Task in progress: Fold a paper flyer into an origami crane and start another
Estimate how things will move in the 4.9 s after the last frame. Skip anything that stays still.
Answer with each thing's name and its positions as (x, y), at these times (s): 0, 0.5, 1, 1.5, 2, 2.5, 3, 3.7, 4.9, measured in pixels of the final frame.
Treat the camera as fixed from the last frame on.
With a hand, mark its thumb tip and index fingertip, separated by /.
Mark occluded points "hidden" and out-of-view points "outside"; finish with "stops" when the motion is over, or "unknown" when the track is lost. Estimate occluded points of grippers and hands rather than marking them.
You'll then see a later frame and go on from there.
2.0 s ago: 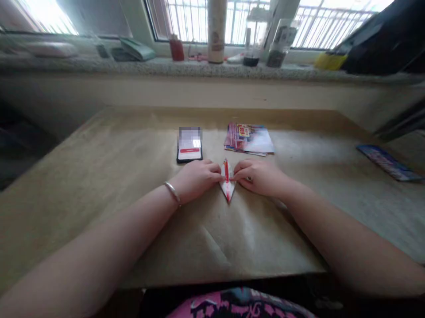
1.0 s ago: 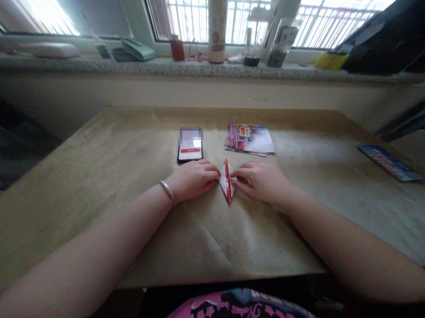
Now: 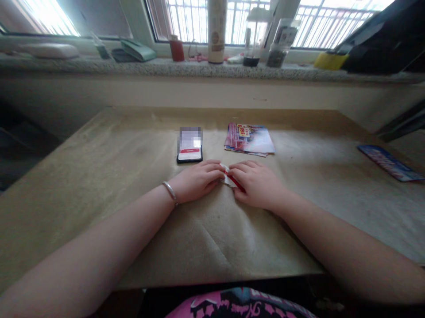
left hand: (219, 181)/(226, 179) (220, 182)/(225, 181) (220, 181)/(220, 182) (221, 180)/(219, 180) (221, 179)/(217, 179) (223, 180)/(216, 180) (222, 181)/(215, 182) (217, 181)/(218, 182) (225, 184)/(225, 181)
right hand: (236, 188)/(228, 176) (240, 177)/(228, 173) (239, 176)/(236, 179) (232, 181)/(233, 181) (233, 180)/(233, 181) (230, 182)/(230, 181) (232, 180)/(232, 182) (233, 178)/(236, 182) (233, 178)/(234, 180)

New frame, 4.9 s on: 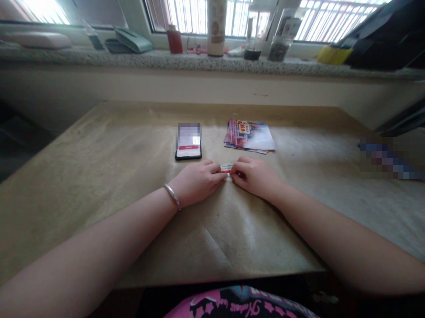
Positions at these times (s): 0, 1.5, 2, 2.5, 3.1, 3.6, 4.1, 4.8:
left hand: (225, 181)/(225, 178) (223, 179)/(227, 175) (220, 180)/(227, 175) (220, 178)/(228, 174) (217, 181)/(227, 175) (217, 180)/(229, 174) stops
right hand: (233, 175)/(234, 177) (233, 172)/(235, 174) (234, 171)/(235, 174) (234, 176)/(229, 176) (237, 175)/(236, 178) (238, 177)/(232, 174) (240, 175)/(237, 177) (244, 174)/(242, 176)

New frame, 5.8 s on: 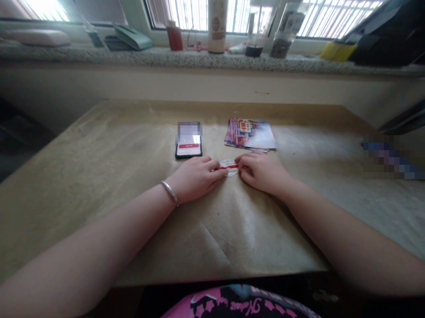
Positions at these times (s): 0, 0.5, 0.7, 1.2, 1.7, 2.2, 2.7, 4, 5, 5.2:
folded red and white paper flyer: (229, 167) (232, 174) (232, 174) (231, 176) (229, 177) (227, 171) (226, 170) stops
left hand: (220, 179)/(227, 173) (225, 185)/(229, 178) (225, 182)/(229, 177) (225, 182)/(227, 182) (221, 179)/(227, 176) (226, 179)/(227, 173) (223, 175)/(224, 171) (219, 176)/(218, 176) (219, 180)/(226, 174) (220, 180)/(225, 175)
right hand: (242, 169)/(239, 172) (237, 173)/(232, 169) (237, 174)/(237, 172) (237, 171)/(240, 174) (239, 176)/(226, 172) (229, 179)/(232, 177) (231, 178)/(227, 172) (229, 174)/(228, 175) (235, 172)/(234, 172) (233, 172)/(232, 173)

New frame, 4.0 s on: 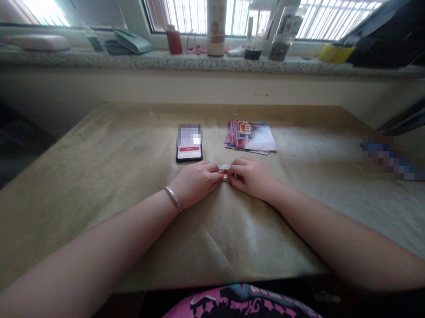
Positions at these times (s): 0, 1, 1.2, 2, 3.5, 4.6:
right hand: (231, 177)/(229, 179) (236, 176)/(235, 176) (235, 176)/(233, 177) (235, 174)/(237, 177) (240, 176)/(237, 179) (246, 176)/(242, 180)

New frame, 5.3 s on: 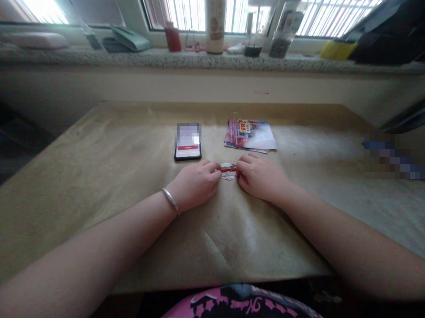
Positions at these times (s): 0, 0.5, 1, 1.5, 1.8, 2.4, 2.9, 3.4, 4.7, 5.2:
left hand: (217, 181)/(218, 180) (216, 178)/(219, 176) (220, 176)/(225, 160) (218, 175)/(223, 156) (215, 174)/(223, 162) (218, 175)/(223, 166) (221, 176)/(225, 176) (221, 177)/(224, 178) (215, 176)/(222, 175) (217, 175)/(222, 173)
right hand: (240, 175)/(239, 175) (232, 175)/(232, 168) (232, 179)/(231, 169) (233, 176)/(229, 161) (232, 179)/(228, 166) (236, 174)/(235, 173) (236, 173)/(235, 172) (235, 179)/(233, 178) (240, 174)/(238, 174) (232, 177)/(224, 176)

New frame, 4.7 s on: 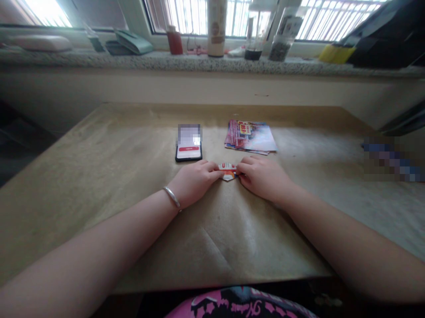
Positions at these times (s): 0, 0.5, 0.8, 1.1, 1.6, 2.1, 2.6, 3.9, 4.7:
right hand: (241, 175)/(239, 175) (232, 178)/(225, 177) (232, 178)/(227, 178) (230, 179)/(228, 177) (229, 178)/(230, 178) (231, 175)/(229, 176) (231, 172)/(230, 175) (235, 175)/(232, 176) (235, 175)/(232, 178)

